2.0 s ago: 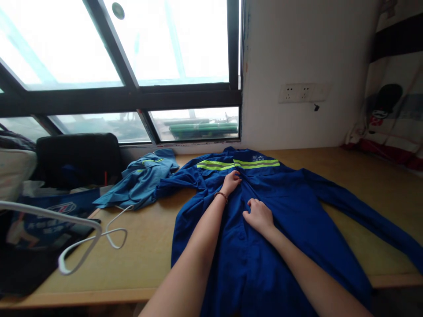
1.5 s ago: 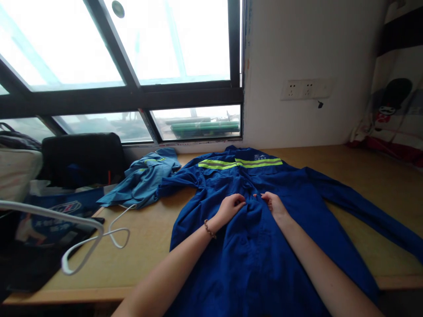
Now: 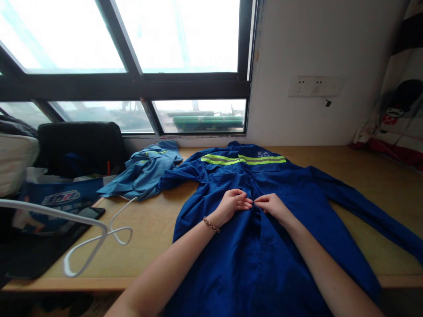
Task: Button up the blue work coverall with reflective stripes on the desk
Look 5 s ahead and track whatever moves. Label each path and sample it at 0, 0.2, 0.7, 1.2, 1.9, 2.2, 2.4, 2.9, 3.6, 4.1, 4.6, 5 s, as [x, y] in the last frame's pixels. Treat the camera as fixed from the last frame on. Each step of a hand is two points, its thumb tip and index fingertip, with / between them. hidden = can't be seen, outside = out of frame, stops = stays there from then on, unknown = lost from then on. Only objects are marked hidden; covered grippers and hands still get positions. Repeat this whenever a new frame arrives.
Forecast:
dark blue work coverall with reflective stripes: [256, 214] [256, 214] [256, 214] [254, 214] [254, 213] [254, 214] [255, 213] [255, 195] [256, 189] stops
left hand: [247, 193]/[246, 196] [250, 196]/[248, 198] [251, 198]/[249, 200] [250, 200]/[245, 197] [249, 201]/[243, 193] [250, 202]/[246, 193] [251, 202]/[247, 192] [250, 191]/[250, 182] [245, 200]/[251, 193] [245, 208]/[243, 206] [245, 203]/[243, 205] [248, 208]/[249, 207]
right hand: [255, 204]/[253, 204] [258, 198]/[254, 197] [254, 199]/[253, 199] [251, 204]/[252, 203] [252, 203]/[248, 194] [250, 204]/[247, 195] [250, 206]/[247, 194] [250, 204]/[249, 202] [249, 205]/[248, 206] [250, 208]/[251, 217] [245, 209]/[243, 214] [241, 214]/[250, 216]

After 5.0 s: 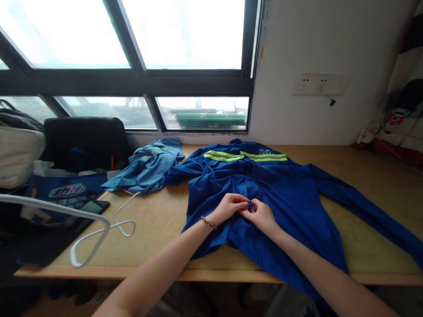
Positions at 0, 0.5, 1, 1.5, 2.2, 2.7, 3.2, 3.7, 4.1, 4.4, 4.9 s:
left hand: [250, 205]/[250, 203] [247, 199]/[249, 196] [247, 200]/[248, 198] [248, 202]/[248, 201] [245, 197]/[242, 198] [245, 199]/[245, 195] [248, 224]/[257, 207] [249, 235]/[256, 199] [253, 234]/[253, 195] [255, 234]/[261, 226] [258, 224]/[254, 224]
right hand: [242, 210]/[250, 212] [257, 205]/[253, 199] [255, 199]/[251, 198] [249, 201]/[252, 205] [246, 206]/[250, 200] [249, 202]/[247, 193] [239, 237]/[240, 225] [246, 228]/[247, 231] [268, 218]/[269, 221] [278, 211]/[279, 218] [267, 225]/[272, 223]

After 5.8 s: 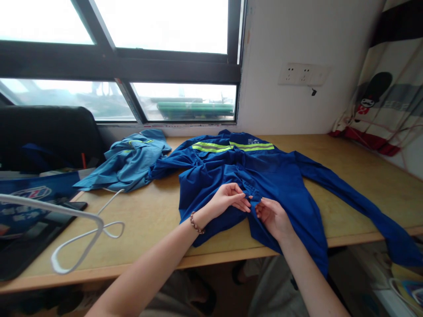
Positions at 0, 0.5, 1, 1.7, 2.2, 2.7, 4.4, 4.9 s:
dark blue work coverall with reflective stripes: [245, 178] [244, 178] [242, 179] [242, 179] [243, 179] [245, 182] [245, 198] [250, 204]
left hand: [245, 194]/[242, 196] [249, 201]/[246, 202] [250, 201]/[244, 203] [245, 197]/[242, 191] [247, 200]/[244, 190] [237, 211]/[237, 192] [222, 210]/[223, 190] [241, 202]/[240, 185]
right hand: [261, 200]/[254, 198] [253, 204]/[253, 203] [247, 208]/[249, 211] [247, 206]/[246, 196] [247, 206]/[245, 196] [251, 232]/[252, 205] [378, 185]/[356, 198] unknown

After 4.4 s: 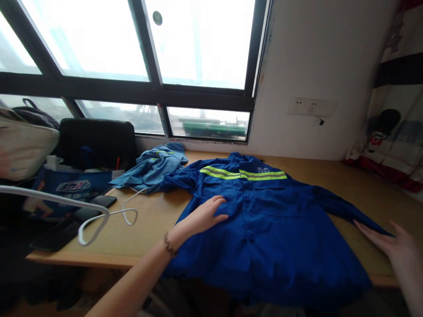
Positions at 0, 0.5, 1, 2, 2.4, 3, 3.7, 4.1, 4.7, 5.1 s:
dark blue work coverall with reflective stripes: [250, 215] [253, 218] [252, 221] [252, 226] [253, 224] [253, 224] [254, 224] [254, 222] [255, 223] [251, 225]
left hand: [227, 217]/[230, 201] [244, 214]/[246, 200] [240, 185]/[241, 187] [207, 178]/[215, 171] [223, 184]/[222, 178] [208, 178]/[203, 176] [208, 176]/[208, 170] [206, 166]/[205, 159] [196, 179]/[201, 177] [274, 179]/[272, 180]

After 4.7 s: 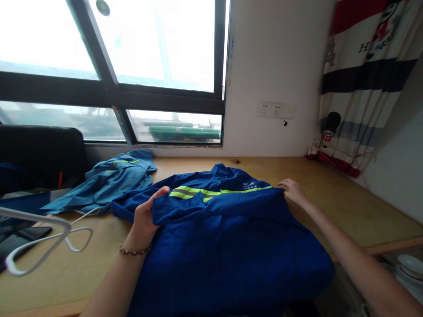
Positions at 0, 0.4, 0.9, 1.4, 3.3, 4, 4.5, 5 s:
dark blue work coverall with reflective stripes: [225, 231] [223, 233] [225, 230] [225, 229] [237, 236] [235, 236] [238, 237] [243, 236]
left hand: [156, 193]/[162, 190] [242, 182]/[241, 184] [269, 187]/[267, 190] [267, 201]/[261, 197] [216, 306]/[228, 279] [261, 188]/[257, 181] [253, 177]/[248, 178] [247, 168]/[244, 171]
right hand: [282, 191]/[279, 187] [276, 215]/[274, 212] [319, 233]/[319, 237] [287, 221]/[278, 212] [265, 187]/[266, 184] [290, 194]/[295, 191] [294, 178]/[296, 180] [299, 173]/[303, 175]

